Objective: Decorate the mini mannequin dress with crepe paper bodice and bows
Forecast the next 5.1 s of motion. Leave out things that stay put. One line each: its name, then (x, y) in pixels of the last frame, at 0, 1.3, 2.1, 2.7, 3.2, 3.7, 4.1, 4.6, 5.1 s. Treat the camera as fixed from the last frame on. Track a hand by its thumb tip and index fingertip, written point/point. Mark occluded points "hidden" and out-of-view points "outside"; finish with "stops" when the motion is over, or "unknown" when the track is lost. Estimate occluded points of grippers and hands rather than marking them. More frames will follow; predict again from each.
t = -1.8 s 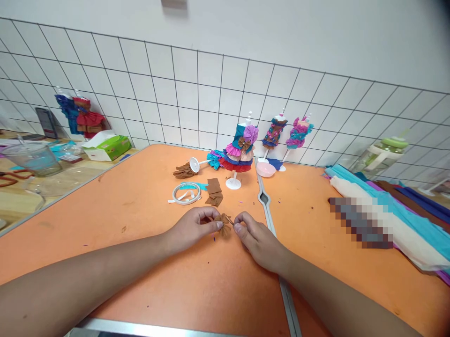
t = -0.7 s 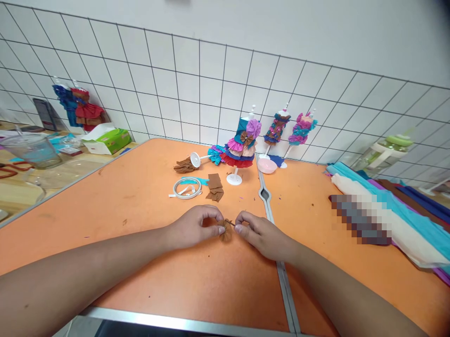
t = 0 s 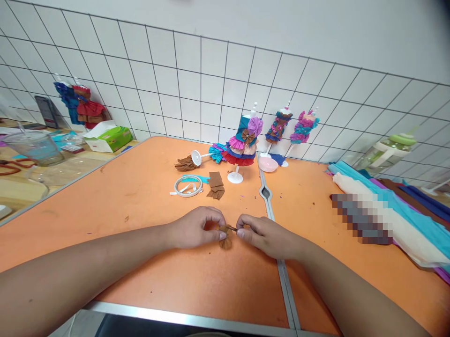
brown crepe paper bow: (226, 237) (229, 226) (229, 228) (230, 227) (229, 223) (230, 228) (230, 229) (230, 229) (228, 225)
yellow and black thread snips: (236, 229) (237, 221) (237, 222) (237, 221) (236, 218) (237, 221) (236, 223) (236, 224) (245, 212)
left hand: (227, 237)/(223, 237) (228, 225)/(223, 228) (227, 228)/(224, 229) (228, 226)/(225, 228) (227, 221)/(223, 225) (227, 227)/(227, 228) (227, 228)/(227, 229) (227, 228)/(226, 229) (228, 224)/(223, 227)
right hand: (238, 233)/(242, 237) (238, 224)/(241, 229) (238, 227)/(241, 229) (238, 223)/(242, 227) (240, 220)/(242, 228) (237, 225)/(241, 228) (237, 228)/(240, 230) (237, 228)/(240, 230) (243, 216)/(248, 219)

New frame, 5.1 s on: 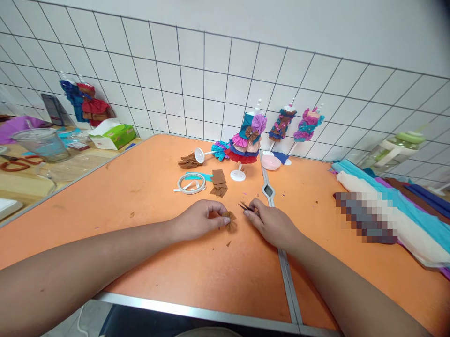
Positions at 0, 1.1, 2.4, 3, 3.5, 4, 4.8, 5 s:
brown crepe paper bow: (231, 222) (232, 224) (229, 221) (234, 215) (232, 220) (232, 215) (228, 209) (226, 208)
yellow and black thread snips: (248, 209) (281, 225) (281, 225) hidden hidden hidden (255, 213) (253, 214)
right hand: (246, 213)/(251, 216) (238, 226)/(234, 221) (244, 218)/(235, 204) (237, 221)/(238, 224) (239, 219)/(238, 222) (239, 215)/(238, 217) (252, 214)/(257, 208) (256, 217)/(261, 218)

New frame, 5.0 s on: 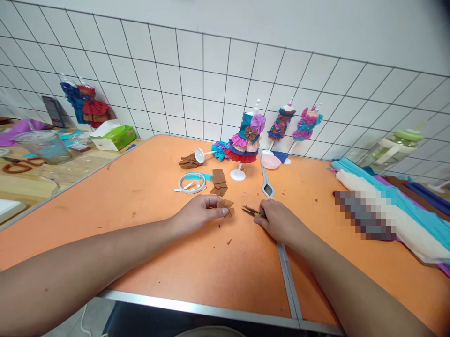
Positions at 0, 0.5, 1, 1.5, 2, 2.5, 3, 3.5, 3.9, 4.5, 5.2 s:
brown crepe paper bow: (226, 207) (227, 208) (228, 211) (228, 214) (230, 223) (231, 226) (229, 228) (227, 202) (228, 204) (225, 206) (257, 178)
yellow and black thread snips: (254, 213) (241, 210) (239, 213) (237, 214) (238, 222) (237, 223) (239, 221) (254, 204) (261, 194) stops
left hand: (232, 213)/(227, 214) (231, 213)/(227, 215) (232, 217)/(231, 217) (233, 219)/(231, 220) (232, 229)/(228, 228) (231, 231)/(229, 231) (231, 233)/(229, 233) (234, 207)/(232, 204) (233, 212)/(231, 210) (234, 210)/(228, 215) (222, 162)/(224, 156)
right hand: (257, 216)/(262, 217) (244, 210)/(243, 218) (240, 214)/(241, 219) (240, 215)/(243, 220) (240, 222)/(243, 229) (239, 225)/(242, 229) (241, 220)/(244, 226) (243, 211)/(243, 197) (237, 205)/(237, 207) (231, 209)/(233, 199) (261, 171)/(262, 174)

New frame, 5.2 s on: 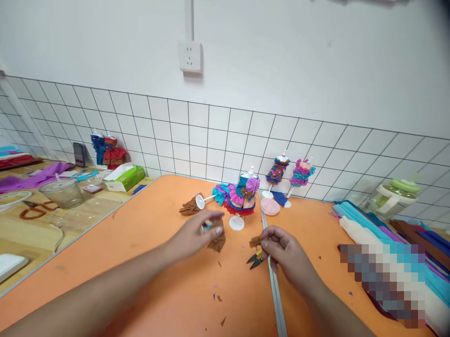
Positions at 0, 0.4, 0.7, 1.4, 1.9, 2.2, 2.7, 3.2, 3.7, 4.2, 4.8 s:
brown crepe paper bow: (256, 242) (273, 196) (262, 194) (246, 197) (244, 198) (246, 204) (249, 246) stops
left hand: (222, 228)/(224, 216) (251, 201)/(250, 180) (251, 193)/(248, 181) (247, 188)/(244, 183) (246, 190)/(247, 184) (246, 187)/(243, 183) (244, 188)/(242, 180) (248, 186)/(249, 180) (250, 187)/(251, 184) (245, 183)/(246, 180) (248, 194)/(247, 176)
right hand: (259, 241)/(261, 241) (276, 199)/(274, 198) (266, 198)/(264, 199) (249, 202)/(248, 202) (245, 200)/(245, 201) (249, 206)/(249, 206) (256, 250)/(252, 245) (253, 197)/(252, 201) (249, 195)/(249, 205) (257, 207)/(263, 212) (251, 252)/(251, 247)

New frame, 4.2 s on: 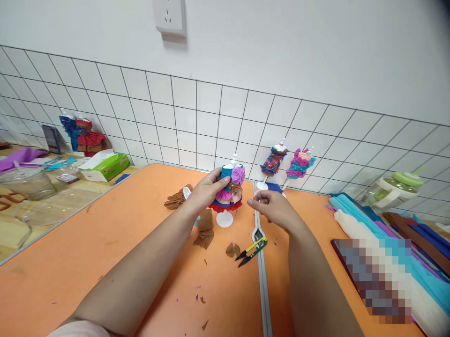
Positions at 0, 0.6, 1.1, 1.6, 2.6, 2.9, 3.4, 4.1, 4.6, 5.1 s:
brown crepe paper bow: (233, 250) (232, 250) (239, 237) (228, 200) (233, 195) (228, 198) (226, 201) (231, 202) (226, 202) (226, 215)
left hand: (234, 178)/(235, 174) (235, 191)/(237, 169) (230, 192)/(234, 168) (234, 185)/(240, 180) (235, 201)/(237, 188) (231, 196)/(235, 186) (234, 194)/(235, 188) (238, 192)/(236, 189) (234, 187)/(236, 182) (227, 179)/(224, 162)
right hand: (247, 204)/(254, 210) (239, 252)/(240, 246) (249, 239)/(245, 236) (235, 202)/(233, 199) (234, 199)/(241, 202) (233, 201)/(240, 211) (231, 203)/(231, 202) (232, 200)/(231, 202) (230, 205)/(231, 205) (231, 217)/(234, 218)

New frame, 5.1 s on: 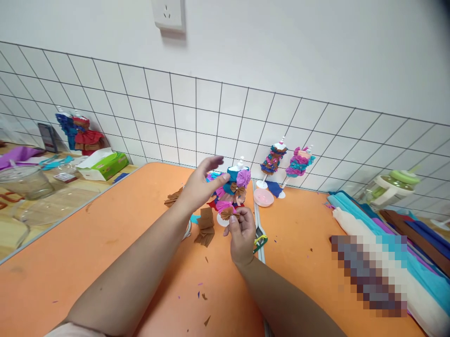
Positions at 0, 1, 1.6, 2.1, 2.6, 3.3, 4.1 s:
brown crepe paper bow: (227, 213) (209, 245) (196, 266) (205, 295) (216, 333) stops
magenta crepe paper piece: hidden (198, 241) (201, 252) (194, 249) (189, 233) (208, 242) (213, 248)
left hand: (228, 176)/(225, 160) (200, 232)/(210, 228) (200, 252)/(205, 251) (201, 246)/(201, 252) (196, 233)/(199, 221) (204, 246)/(206, 245) (205, 241)/(205, 240)
right hand: (232, 215)/(234, 215) (219, 248)/(217, 247) (219, 259)/(206, 267) (210, 253)/(208, 256) (217, 267)/(216, 265) (212, 242)/(209, 242) (217, 245)/(214, 245)

